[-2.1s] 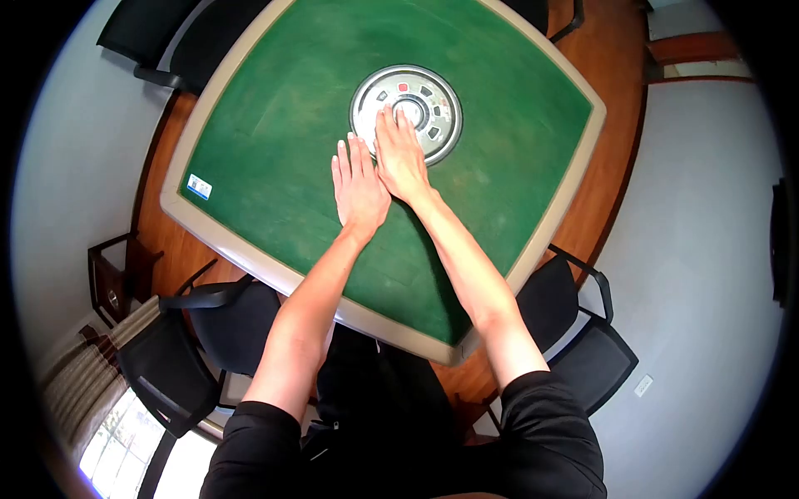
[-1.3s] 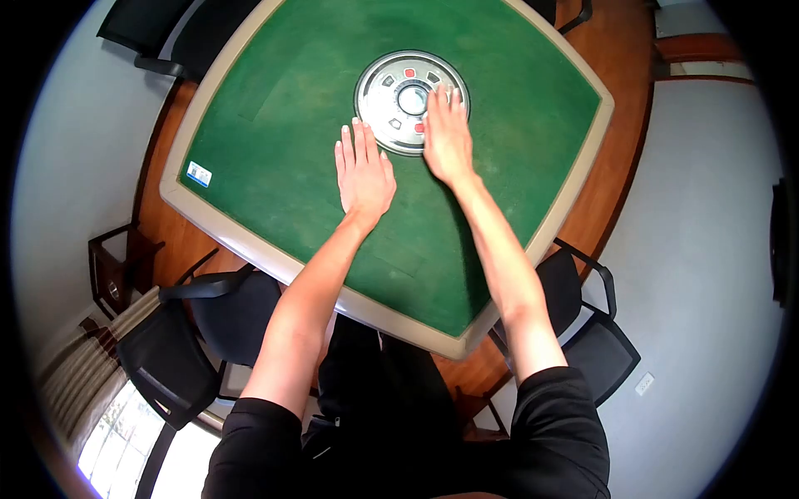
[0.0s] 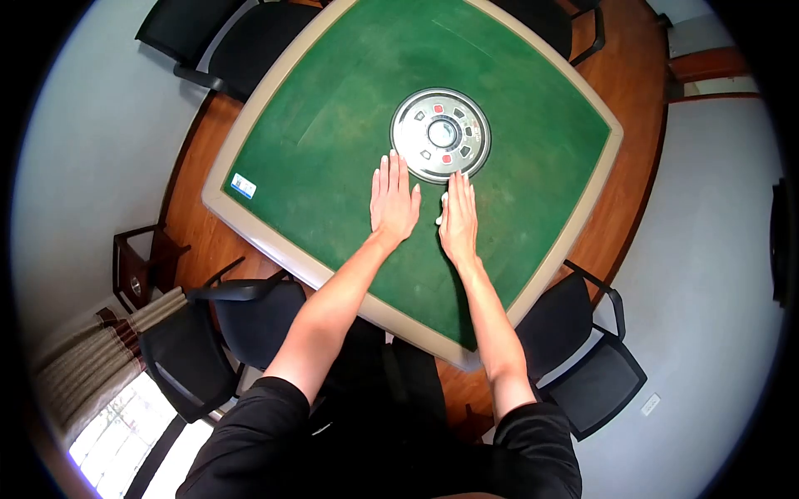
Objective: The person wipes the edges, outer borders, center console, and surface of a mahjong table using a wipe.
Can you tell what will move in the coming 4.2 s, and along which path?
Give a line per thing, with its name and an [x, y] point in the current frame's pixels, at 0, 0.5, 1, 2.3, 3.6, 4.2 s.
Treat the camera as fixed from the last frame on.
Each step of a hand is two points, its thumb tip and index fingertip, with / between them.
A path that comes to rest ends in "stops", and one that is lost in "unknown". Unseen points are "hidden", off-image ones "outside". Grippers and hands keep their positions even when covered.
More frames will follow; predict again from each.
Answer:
small white wipe: [442, 215] [441, 338] [451, 356] [414, 347] [324, 285] [272, 259]
left hand: [413, 187]/[395, 157] [406, 285]/[402, 258] [407, 280]/[400, 251] [353, 321]/[342, 295] [255, 232]/[231, 211] [243, 228]/[233, 206]
right hand: [445, 199]/[453, 175] [443, 328]/[444, 311] [450, 356]/[453, 341] [411, 341]/[418, 321] [320, 283]/[323, 255] [267, 249]/[268, 221]

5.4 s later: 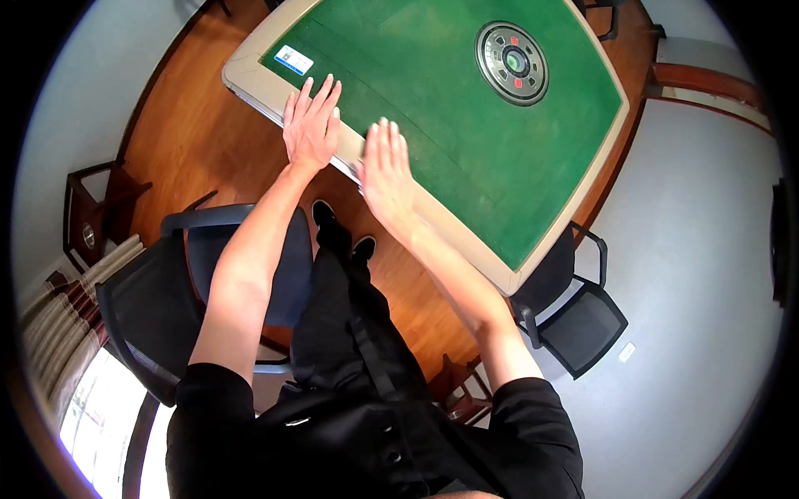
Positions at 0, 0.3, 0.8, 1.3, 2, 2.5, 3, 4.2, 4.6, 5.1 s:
small white wipe: [361, 178] [370, 180] [490, 274] [488, 268] [490, 266] [489, 266] [472, 252] [466, 252] [488, 263] [510, 276]
right hand: [356, 163]/[377, 127] [363, 177]/[386, 141] [487, 267]/[514, 252] [494, 258]/[519, 249] [492, 261]/[516, 250] [493, 259]/[517, 248] [480, 243]/[506, 237] [484, 243]/[513, 241] [413, 193]/[436, 175] [526, 276]/[541, 273]

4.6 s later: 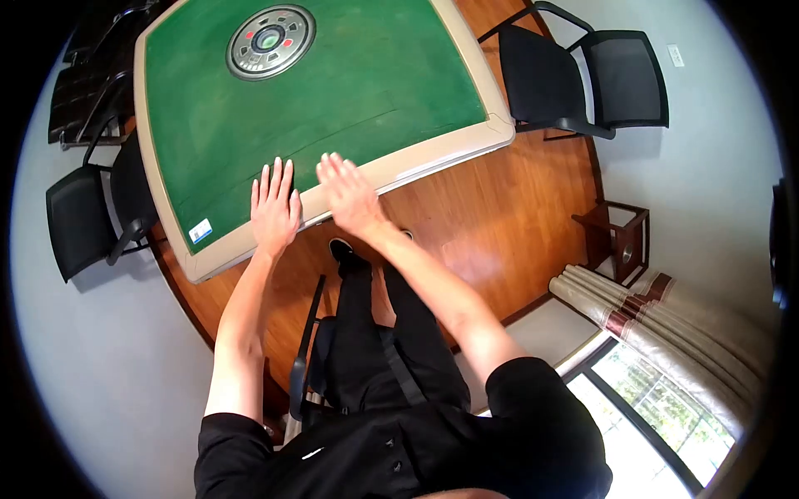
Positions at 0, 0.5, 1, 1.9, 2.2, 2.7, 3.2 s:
small white wipe: [460, 143] [493, 125] [381, 198] [434, 143] [399, 157] [336, 186] [433, 137]
left hand: [294, 192]/[289, 162] [292, 191]/[289, 161] [292, 191]/[288, 160] [295, 194]/[289, 163] [296, 194]/[288, 163] [286, 211]/[289, 178] unknown
right hand: [331, 191]/[322, 165] [503, 109]/[512, 90] [331, 179]/[332, 148] [454, 123]/[473, 104] [326, 174]/[346, 148] [351, 163]/[371, 142] [456, 120]/[484, 115]

